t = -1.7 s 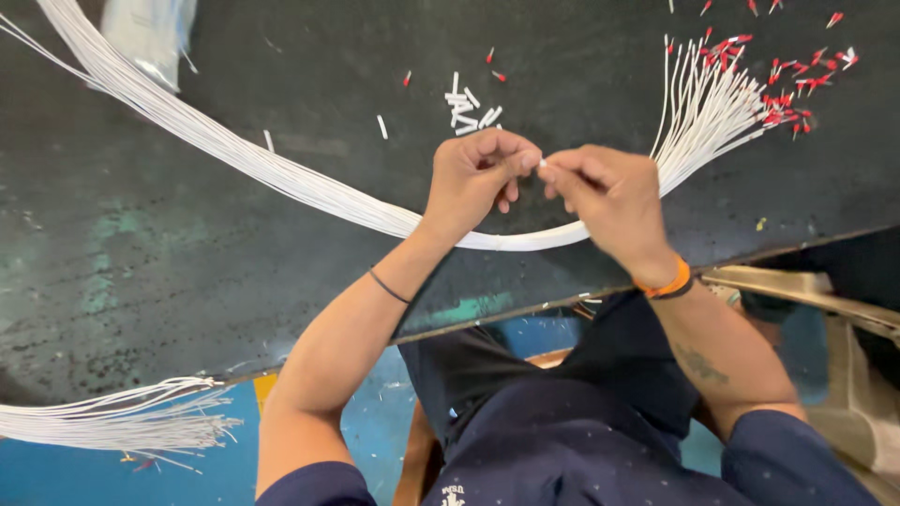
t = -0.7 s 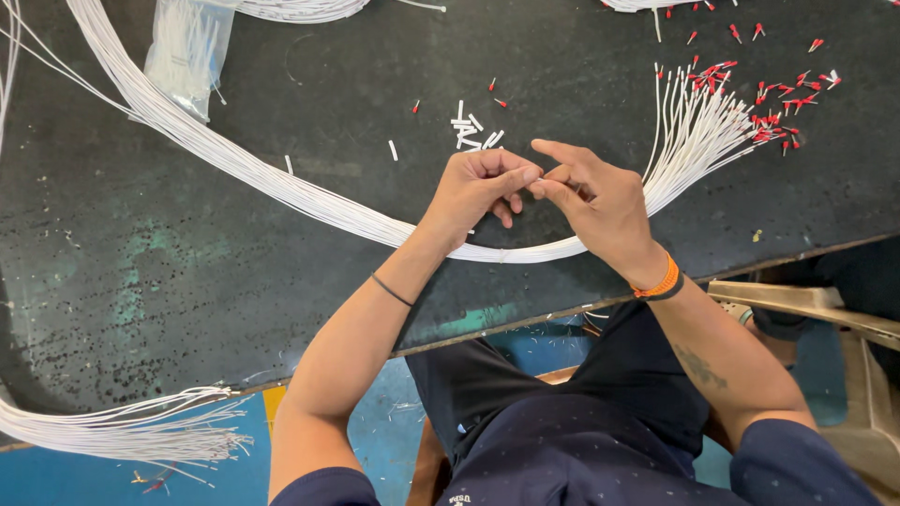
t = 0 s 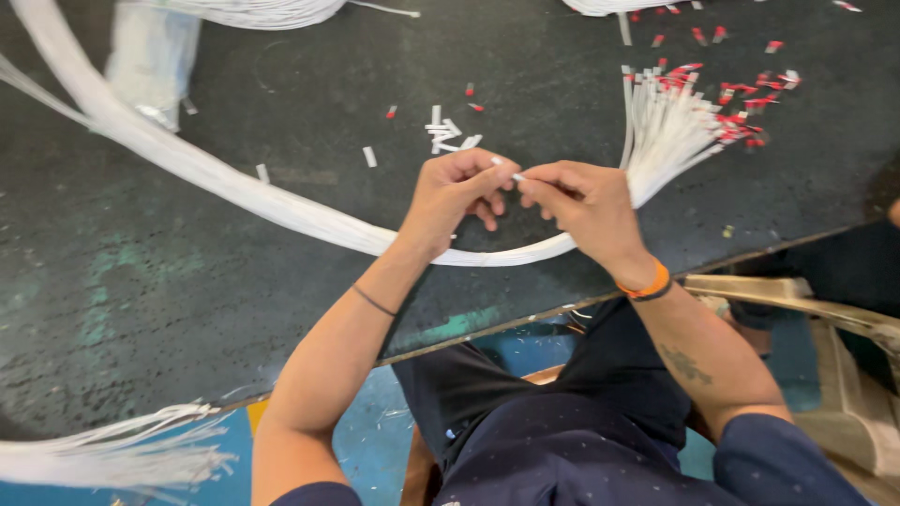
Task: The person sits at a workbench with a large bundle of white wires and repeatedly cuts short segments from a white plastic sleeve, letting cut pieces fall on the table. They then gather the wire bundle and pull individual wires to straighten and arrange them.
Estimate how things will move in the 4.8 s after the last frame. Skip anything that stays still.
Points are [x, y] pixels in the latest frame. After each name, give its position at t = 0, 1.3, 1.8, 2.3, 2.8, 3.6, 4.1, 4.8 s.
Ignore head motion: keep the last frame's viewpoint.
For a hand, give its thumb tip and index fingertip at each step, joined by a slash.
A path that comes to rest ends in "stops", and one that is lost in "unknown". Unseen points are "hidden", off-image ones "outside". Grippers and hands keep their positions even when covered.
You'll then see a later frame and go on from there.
white wire threaded with sleeves: [519, 177] [526, 180] [525, 181] [510, 209] [546, 183] [532, 186] [530, 190] [488, 282]
short white sleeve: [496, 162] [505, 168] [505, 169] [511, 201] hidden hidden hidden hidden
left hand: [504, 171]/[512, 174] [503, 169]/[509, 174] [504, 171]/[509, 176] [496, 169]/[491, 168] [479, 145]/[474, 134] [499, 171]/[509, 180] [507, 177]/[512, 190] [482, 154]/[474, 150]
right hand: [527, 184]/[522, 178] [533, 184]/[530, 178] [529, 188]/[525, 180] [508, 231]/[501, 226] [548, 197]/[544, 167] [541, 195]/[536, 180] [537, 196]/[533, 190] [497, 277]/[491, 272]

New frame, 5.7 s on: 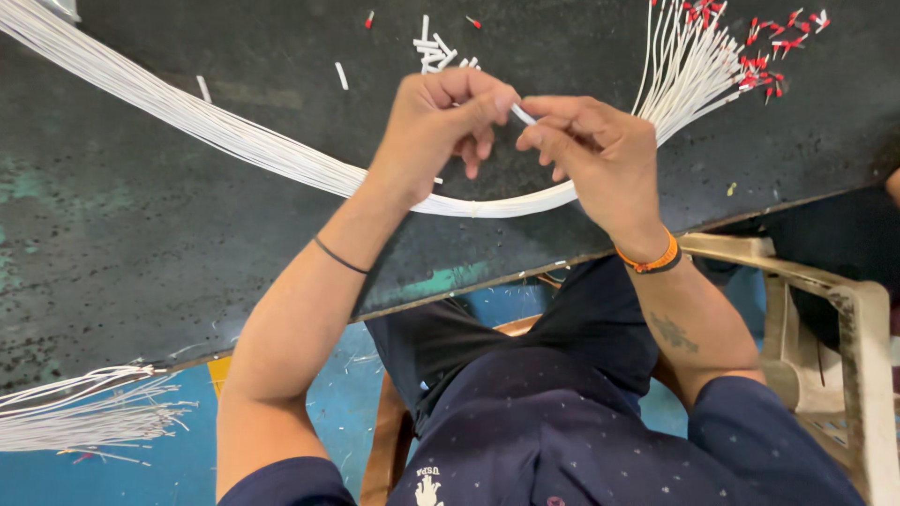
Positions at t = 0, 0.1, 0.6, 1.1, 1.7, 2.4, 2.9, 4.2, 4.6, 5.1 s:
white wire threaded with sleeves: [527, 119] [529, 121] [530, 127] [486, 259] [543, 117] [536, 133] [491, 214] [531, 135] [524, 138] [512, 188]
short white sleeve: hidden hidden hidden hidden hidden hidden hidden [521, 126] [506, 117] hidden
left hand: [506, 97]/[511, 109] [499, 92]/[505, 109] [511, 112]/[512, 123] [486, 79]/[478, 80] [513, 112]/[516, 113] [514, 111]/[512, 130] [493, 102]/[489, 107] [512, 108]/[508, 128] [516, 120]/[512, 126] [473, 81]/[460, 77]
right hand: [535, 131]/[532, 101] [540, 129]/[534, 114] [538, 132]/[532, 124] [511, 230]/[509, 230] [548, 134]/[547, 92] [548, 142]/[543, 134] [505, 217]/[500, 221] [545, 145]/[541, 138] [534, 147]/[531, 147] [529, 198]/[524, 198]

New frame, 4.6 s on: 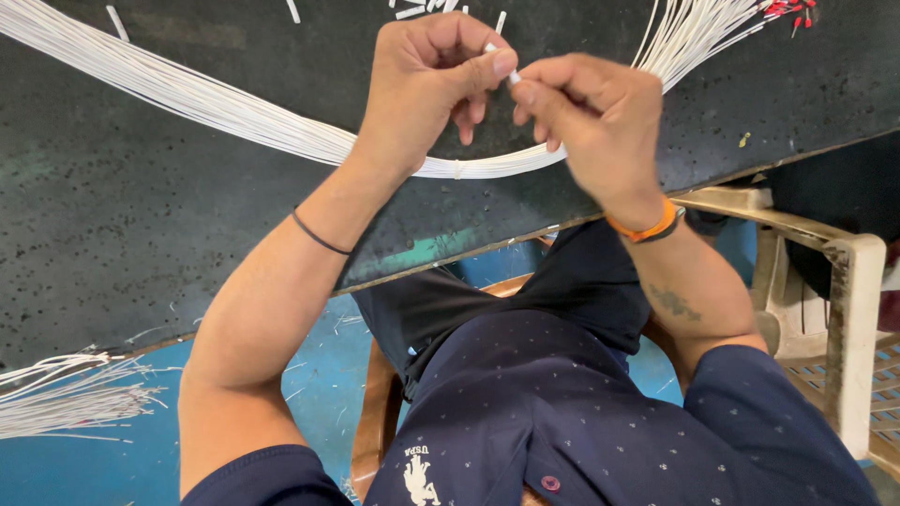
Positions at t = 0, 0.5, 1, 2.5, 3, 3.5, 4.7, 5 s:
white wire threaded with sleeves: [515, 79] [501, 140] [537, 70] [494, 149] [574, 133] [577, 142] [561, 157] [581, 139]
short white sleeve: hidden hidden hidden hidden [433, 28] [533, 81] hidden hidden
left hand: [505, 56]/[501, 64] [453, 6]/[438, 1] [519, 70]/[534, 66] [482, 36]/[480, 53] [484, 33]/[485, 38] [517, 68]/[528, 71] outside/[436, 22] [517, 78]/[528, 79]
right hand: [527, 90]/[523, 90] [521, 152]/[515, 152] [541, 82]/[548, 18] [493, 154]/[490, 157] [552, 95]/[558, 53] [542, 90]/[534, 48] [537, 119]/[532, 105] [550, 77]/[551, 28]

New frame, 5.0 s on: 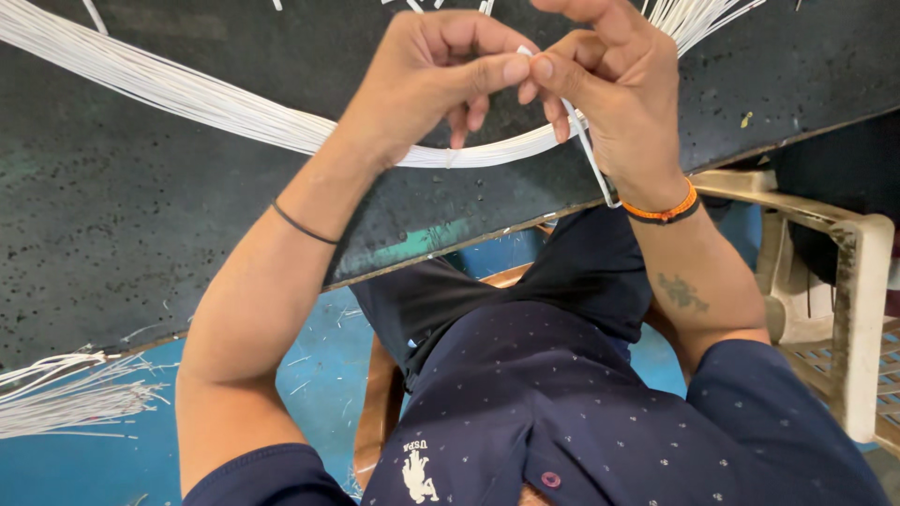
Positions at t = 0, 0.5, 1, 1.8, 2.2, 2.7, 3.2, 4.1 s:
white wire threaded with sleeves: [577, 124] [581, 130] [578, 128] [580, 143] [584, 142] [540, 91] [532, 110] [545, 126]
short white sleeve: [523, 52] [516, 48] [519, 49] [521, 70] [535, 72] [531, 85] [520, 98] [533, 114]
left hand: [508, 61]/[520, 62] [495, 29]/[504, 40] [500, 42]/[516, 35] [501, 47]/[512, 64] [508, 68]/[524, 55] [513, 64]/[502, 81] [507, 70]/[502, 86] [517, 83]/[514, 114]
right hand: [543, 59]/[543, 7] [539, 73]/[535, 64] [545, 68]/[537, 70] [540, 84]/[538, 72] [556, 83]/[548, 80] [546, 98]/[544, 83] [533, 122]/[538, 103] [557, 128]/[555, 132]

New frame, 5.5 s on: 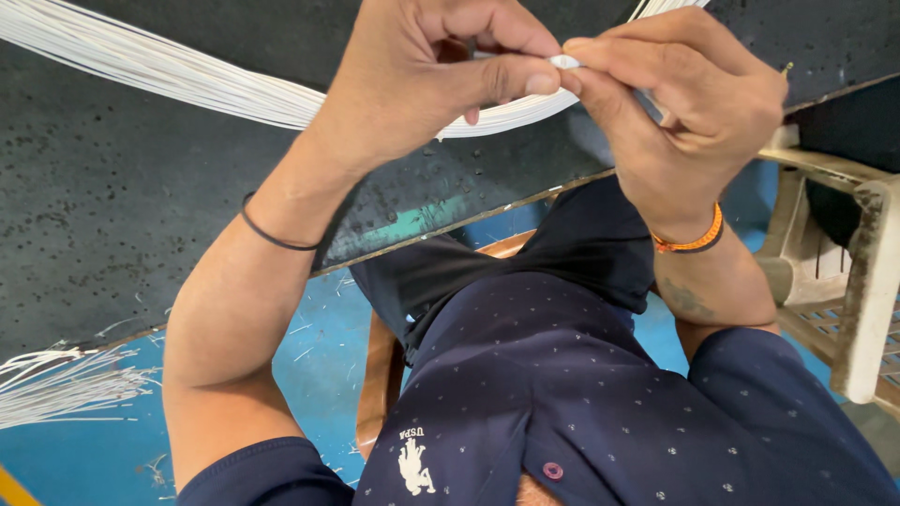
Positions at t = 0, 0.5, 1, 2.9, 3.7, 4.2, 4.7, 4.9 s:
white wire threaded with sleeves: [570, 63] [497, 189] [578, 45] [598, 7] [588, 19] outside outside outside
right hand: [577, 79]/[588, 57] [497, 190]/[501, 183] [586, 58]/[580, 38] [597, 19]/outside [597, 24]/[599, 4] outside outside outside

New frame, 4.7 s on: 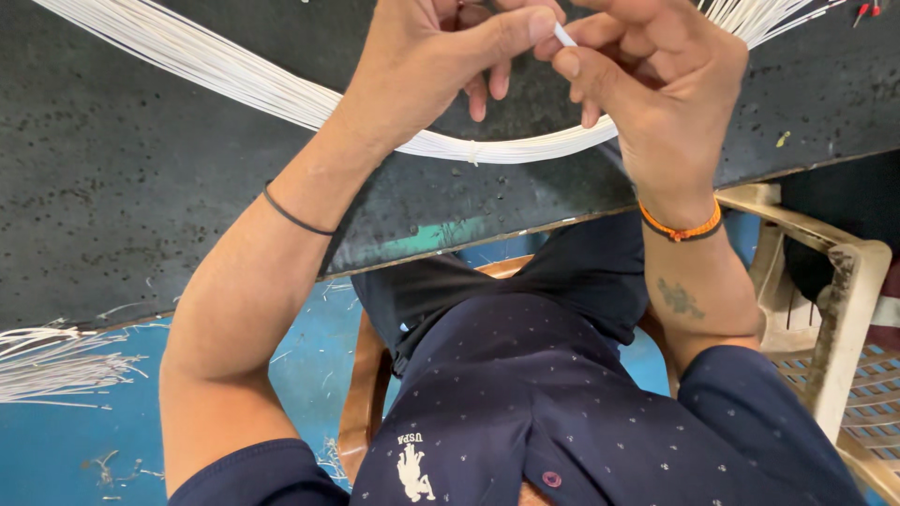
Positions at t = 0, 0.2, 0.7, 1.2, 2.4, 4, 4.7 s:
white wire threaded with sleeves: [565, 38] [563, 38] [577, 43] [583, 80] [553, 50] stops
short white sleeve: [557, 27] [548, 20] [566, 37] [569, 77] hidden hidden hidden
left hand: [531, 16]/[544, 26] [522, 11]/[526, 23] [545, 33]/[545, 40] [549, 66]/[562, 78] [489, 22]/[483, 41] [481, 9]/[469, 40] [513, 24]/[518, 44]
right hand: [574, 47]/[587, 11] [586, 48]/[580, 32] [585, 48]/[597, 37] [592, 74]/[601, 63] [565, 75]/[560, 53] [562, 68]/[573, 37] [561, 67]/[561, 50]

